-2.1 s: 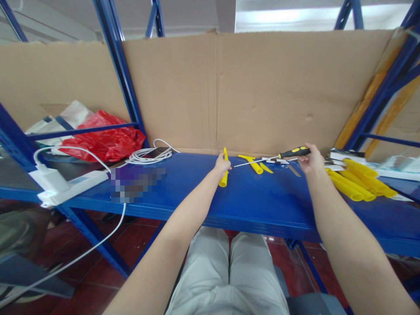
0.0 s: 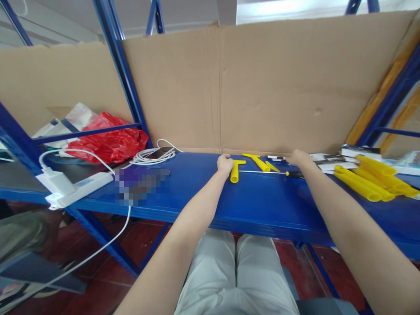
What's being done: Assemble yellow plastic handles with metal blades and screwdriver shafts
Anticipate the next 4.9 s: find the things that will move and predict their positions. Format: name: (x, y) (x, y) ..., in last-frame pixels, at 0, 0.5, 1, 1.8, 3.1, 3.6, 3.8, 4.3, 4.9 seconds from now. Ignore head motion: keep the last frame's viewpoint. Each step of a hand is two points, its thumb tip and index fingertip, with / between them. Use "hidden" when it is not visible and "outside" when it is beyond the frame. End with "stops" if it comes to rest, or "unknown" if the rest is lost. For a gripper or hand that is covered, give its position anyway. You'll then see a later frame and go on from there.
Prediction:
yellow T-shaped scraper handle: (235, 171) (235, 171) (233, 172) (230, 160) (242, 159) (248, 163) (254, 160) (250, 169) (254, 170)
black and white packaging card: (283, 158) (281, 159) (279, 138) (266, 148) (243, 154) (248, 151) stops
left hand: (229, 163)/(231, 155) (226, 160)/(229, 154) (234, 166)/(231, 163) (234, 156)/(234, 156) (235, 152)/(236, 150) (247, 155)/(244, 156) (249, 158)/(244, 155) (246, 157)/(243, 153) (242, 152)/(242, 151)
right hand: (285, 159)/(289, 157) (282, 159)/(289, 156) (284, 138)/(294, 134) (266, 151)/(271, 147) (249, 158)/(253, 153) (249, 155)/(258, 155) stops

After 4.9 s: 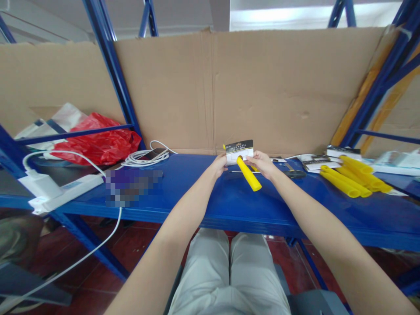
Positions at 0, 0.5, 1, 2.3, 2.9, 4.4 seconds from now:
yellow T-shaped scraper handle: (246, 171) (247, 172) (250, 175) (251, 177) (268, 163) (329, 176)
black and white packaging card: (240, 151) (240, 149) (237, 155) (235, 159) (268, 141) (313, 168)
left hand: (234, 154)/(235, 153) (227, 143)/(234, 147) (232, 153)/(231, 153) (228, 153)/(223, 149) (228, 156)/(225, 152) (262, 169)/(264, 168)
right hand: (241, 157)/(252, 157) (243, 151)/(254, 155) (245, 154)/(255, 155) (237, 170)/(230, 167) (262, 157)/(260, 148) (305, 159)/(302, 159)

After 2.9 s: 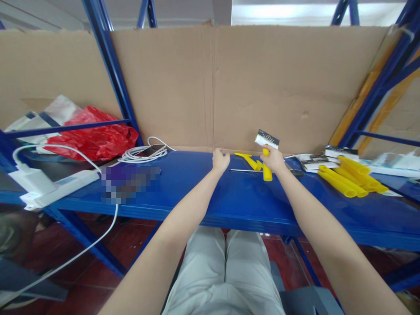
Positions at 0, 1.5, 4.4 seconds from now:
yellow T-shaped scraper handle: (266, 162) (327, 176) (336, 184)
black and white packaging card: (267, 140) (311, 167) (318, 164)
yellow T-shaped scraper handle: (249, 161) (250, 160) (234, 165)
left hand: (226, 154)/(224, 149) (261, 167)/(263, 166) (235, 168)/(237, 161)
right hand: (261, 156)/(259, 146) (303, 159)/(300, 158) unknown

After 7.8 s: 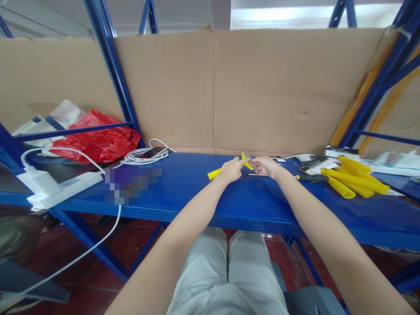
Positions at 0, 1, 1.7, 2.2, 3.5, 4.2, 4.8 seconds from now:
small yellow plastic clamp plate: (263, 166) (263, 166) (263, 164) (269, 154) (249, 162) (250, 164) (252, 164)

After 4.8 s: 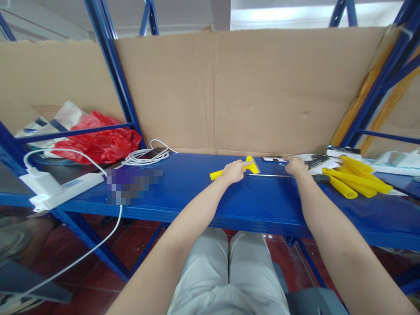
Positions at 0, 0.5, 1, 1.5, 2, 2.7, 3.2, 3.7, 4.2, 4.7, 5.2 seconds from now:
tiny metal screw: hidden hidden hidden hidden (269, 166) (266, 169) (256, 159) (254, 163) (254, 163) (254, 164) hidden
left hand: (244, 170)/(251, 162) (244, 171)/(251, 164) (245, 172)/(252, 166) (245, 172)/(252, 166) (245, 172)/(253, 166) (245, 172)/(253, 166) (246, 173)/(253, 168) (246, 173)/(254, 168) (245, 172)/(256, 169) (245, 171)/(256, 169) (245, 170)/(253, 164)
right hand: (287, 166)/(281, 159) (283, 168)/(278, 165) (282, 167)/(279, 164) (278, 165)/(274, 167) (277, 168)/(269, 165) (266, 169)/(264, 170) (255, 159)/(255, 160) (253, 161)/(251, 164) (255, 162)/(253, 164) (254, 161)/(252, 156) (253, 158)/(253, 159)

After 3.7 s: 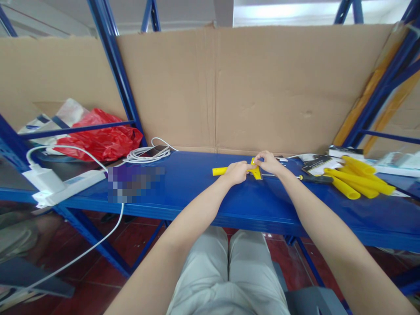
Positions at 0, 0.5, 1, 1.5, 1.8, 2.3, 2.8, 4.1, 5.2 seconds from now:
yellow T-shaped scraper handle: (236, 171) (236, 170) (236, 170) (235, 169) (235, 170) (231, 167) (229, 165) (231, 175) (231, 175)
small yellow plastic clamp plate: (256, 170) (256, 170) (256, 170) (256, 164) (256, 163) (251, 158) (236, 145) (242, 160) (241, 159)
left hand: (247, 171)/(255, 167) (245, 171)/(257, 168) (246, 170)/(256, 168) (246, 169)/(254, 163) (245, 169)/(252, 160) (242, 163)/(247, 153) (239, 154)/(238, 153) (244, 168)/(245, 166) (244, 167)/(246, 165)
right hand: (254, 160)/(252, 163) (256, 161)/(254, 163) (255, 160)/(253, 155) (254, 157)/(254, 158) (253, 159)/(253, 161) (269, 155)/(265, 156) (286, 169)/(284, 165) (278, 166)/(274, 167) (259, 161)/(259, 156)

